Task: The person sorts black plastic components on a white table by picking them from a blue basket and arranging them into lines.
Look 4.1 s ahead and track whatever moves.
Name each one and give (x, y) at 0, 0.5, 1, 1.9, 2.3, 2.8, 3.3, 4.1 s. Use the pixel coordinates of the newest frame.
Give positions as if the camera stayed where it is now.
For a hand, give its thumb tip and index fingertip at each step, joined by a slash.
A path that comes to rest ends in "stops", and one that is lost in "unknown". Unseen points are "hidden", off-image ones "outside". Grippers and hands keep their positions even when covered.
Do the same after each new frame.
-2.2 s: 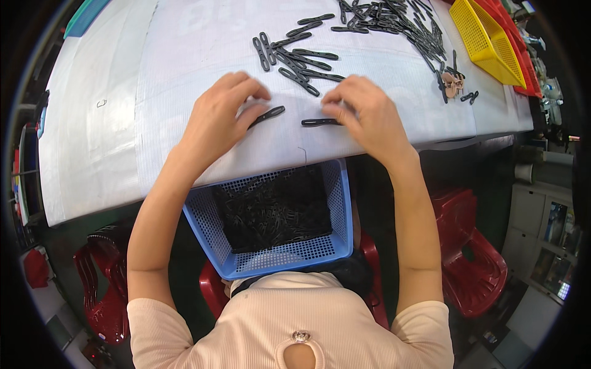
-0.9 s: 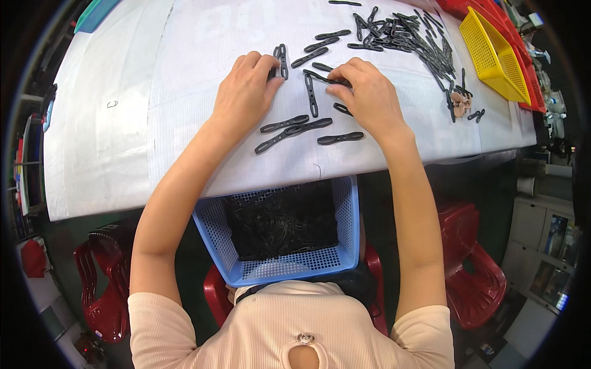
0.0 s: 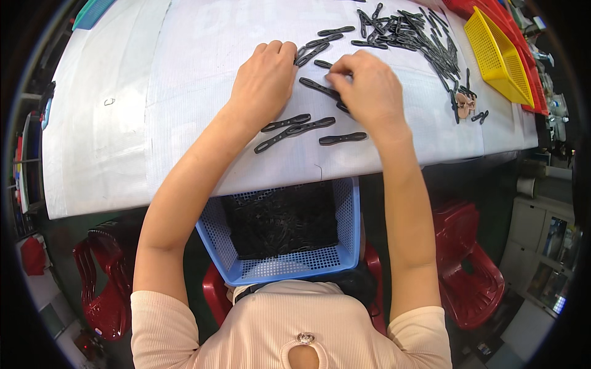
black plastic clip: (345, 95) (352, 105) (352, 105) (352, 105) (352, 105) hidden hidden hidden
black plastic clip: (312, 54) (312, 54) (286, 62) (279, 68) (279, 68) hidden hidden hidden
black plastic clip: (324, 41) (324, 41) (323, 40) (327, 62) (327, 62) hidden hidden hidden
black plastic clip: (336, 30) (336, 30) (336, 30) (358, 60) (358, 64) hidden hidden hidden
left hand: (294, 69)/(289, 55) (304, 59)/(298, 50) (273, 56)/(274, 52) (299, 28)/(304, 24) (335, 18)/(354, 12) (280, 99)/(297, 73) (230, 117)/(245, 106) (195, 86)/(201, 74)
right hand: (333, 79)/(336, 74) (358, 70)/(359, 69) (329, 42)/(334, 39) (374, 60)/(378, 56) (375, 32)/(372, 18) (293, 111)/(306, 78) (340, 45)/(346, 27) (289, 70)/(283, 50)

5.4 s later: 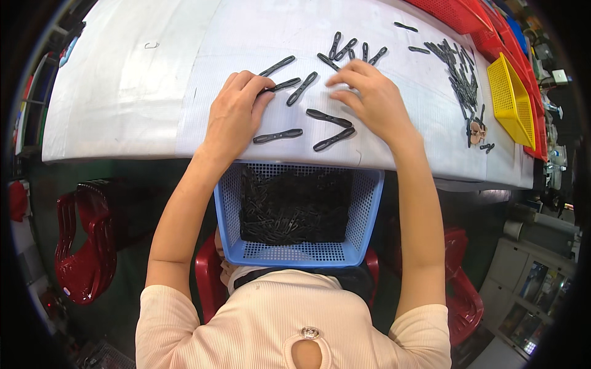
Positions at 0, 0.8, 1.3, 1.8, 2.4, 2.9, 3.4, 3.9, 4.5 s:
black plastic clip: (276, 66) (273, 77) hidden hidden hidden hidden hidden (250, 92) hidden
black plastic clip: (332, 65) (333, 64) (330, 75) (325, 90) (325, 90) (325, 90) (325, 90) (325, 90) hidden
black plastic clip: hidden hidden (363, 58) (365, 66) (359, 90) (359, 90) (359, 90) (359, 90) hidden
black plastic clip: (365, 54) (365, 54) (365, 54) (365, 54) (367, 52) (365, 83) (365, 83) (365, 83) hidden
black plastic clip: (377, 57) (377, 57) (377, 57) (377, 57) (377, 55) (378, 53) (376, 77) (376, 77) hidden
black plastic clip: (334, 46) (334, 46) (334, 46) (329, 53) (322, 60) (313, 64) (305, 67) (298, 70) hidden
black plastic clip: (345, 50) (345, 50) (345, 50) (345, 50) (345, 50) (337, 54) (331, 56) (325, 58) hidden
black plastic clip: (405, 27) (405, 27) (405, 27) (405, 27) (405, 27) (405, 27) (405, 29) (342, 43) hidden
black plastic clip: (419, 50) (419, 50) (419, 50) (419, 50) (419, 50) (419, 50) (412, 51) (378, 71) hidden
left hand: (268, 94)/(268, 84) (259, 81)/(261, 75) (298, 50)/(298, 43) (329, 46)/(331, 38) (322, 45)/(321, 39) (327, 52)/(330, 49) (396, 31)/(398, 29) (323, 39)/(332, 35) (249, 158)/(268, 146)
right hand: (335, 93)/(334, 84) (345, 71)/(345, 68) (332, 84)/(340, 83) (366, 77)/(370, 75) (365, 65)/(371, 61) (373, 67)/(375, 62) (411, 57)/(410, 50) (378, 67)/(382, 53) (264, 180)/(271, 142)

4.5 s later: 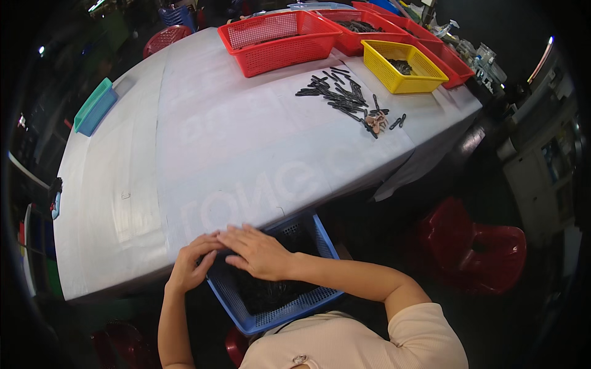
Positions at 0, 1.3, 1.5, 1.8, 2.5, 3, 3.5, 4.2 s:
black plastic clip: hidden hidden (161, 190) (191, 206) (222, 218) stops
black plastic clip: hidden hidden (233, 174) (239, 172) (238, 178) (251, 204) stops
black plastic clip: hidden hidden hidden hidden hidden (255, 167) (253, 195) (252, 197)
left hand: (212, 251)/(221, 239) (149, 329)/(174, 346) (106, 312)/(137, 294) (198, 204)/(194, 196) (218, 196)/(217, 190) (215, 186)/(217, 179) (224, 209)/(221, 207) (242, 164)/(239, 156)
right hand: (229, 261)/(221, 235) (221, 148)/(225, 137) (224, 139)/(223, 131) (249, 175)/(250, 169) (249, 183)/(251, 178) (264, 169)/(263, 165) (264, 187)/(261, 181) (282, 162)/(278, 156)

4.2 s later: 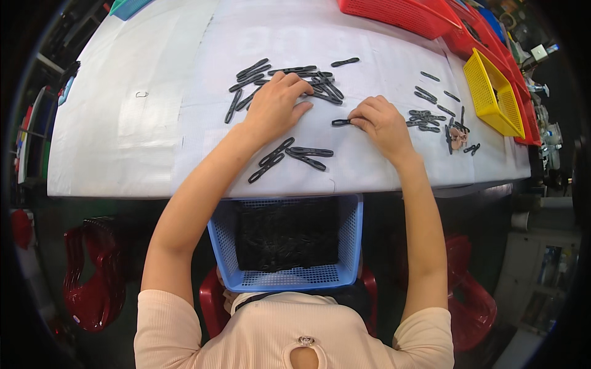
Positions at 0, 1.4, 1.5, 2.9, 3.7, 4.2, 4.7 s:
black plastic clip: (348, 122) (342, 146) (342, 146) (342, 146) (342, 146) hidden hidden
black plastic clip: hidden (329, 87) (329, 87) (340, 95) (343, 104) hidden hidden
black plastic clip: hidden hidden hidden (318, 73) (312, 101) hidden hidden
black plastic clip: (345, 62) (345, 62) (345, 62) (345, 62) (346, 80) hidden hidden
left hand: (308, 105)/(307, 95) (307, 91)/(307, 85) (305, 91)/(305, 85) (314, 74)/(313, 70) (299, 65)/(295, 61) (297, 108)/(298, 101) (239, 133)/(237, 124)
right hand: (353, 124)/(352, 116) (349, 125)/(351, 125) (346, 123)/(349, 122) (347, 105)/(345, 98) (354, 84)/(354, 80) (314, 120)/(314, 97) (278, 146)/(274, 137)

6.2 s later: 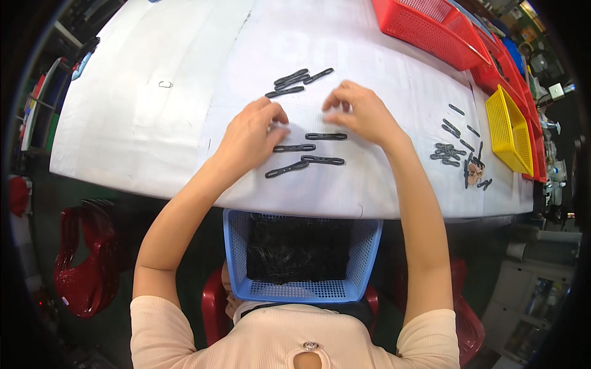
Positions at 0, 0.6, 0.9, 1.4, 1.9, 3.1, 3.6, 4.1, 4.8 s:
black plastic clip: (292, 77) (292, 77) (293, 75) (291, 106) hidden hidden hidden hidden hidden
black plastic clip: (293, 82) (293, 82) (299, 86) (319, 107) hidden hidden hidden hidden hidden
left hand: (277, 126)/(276, 122) (272, 107)/(274, 103) (284, 77)/(284, 71) (280, 104)/(283, 102) (305, 170)/(310, 167) (314, 204)/(321, 172) (274, 192)/(285, 168) (359, 186)/(366, 177) (316, 157)/(318, 146)
right hand: (330, 115)/(324, 108) (323, 94)/(321, 88) (309, 86)/(310, 83) (328, 111)/(324, 108) (457, 161)/(475, 154) (412, 101)/(414, 90) (426, 117)/(434, 108) (384, 147)/(384, 130) (369, 162)/(372, 155)

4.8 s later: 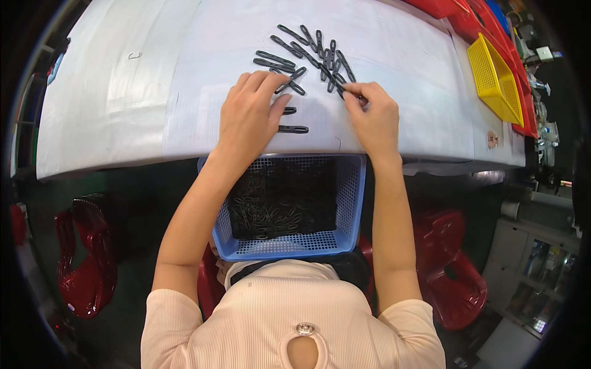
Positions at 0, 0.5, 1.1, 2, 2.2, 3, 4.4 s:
black plastic clip: hidden (352, 103) (345, 117) stops
black plastic clip: hidden hidden (345, 93) (343, 108) stops
black plastic clip: (346, 66) (346, 66) (346, 66) (352, 64) (366, 70) (368, 83) hidden
left hand: (286, 96)/(287, 83) (287, 107)/(290, 99) (285, 82)/(286, 77) (320, 72)/(319, 67) (314, 72)/(313, 65) (311, 74)/(314, 70) (285, 49)/(284, 45)
right hand: (344, 99)/(347, 91) (351, 109)/(354, 102) (351, 102)/(357, 98) (359, 77)/(361, 70) (369, 81)/(366, 73) (357, 68)/(353, 63) (314, 60)/(319, 56)

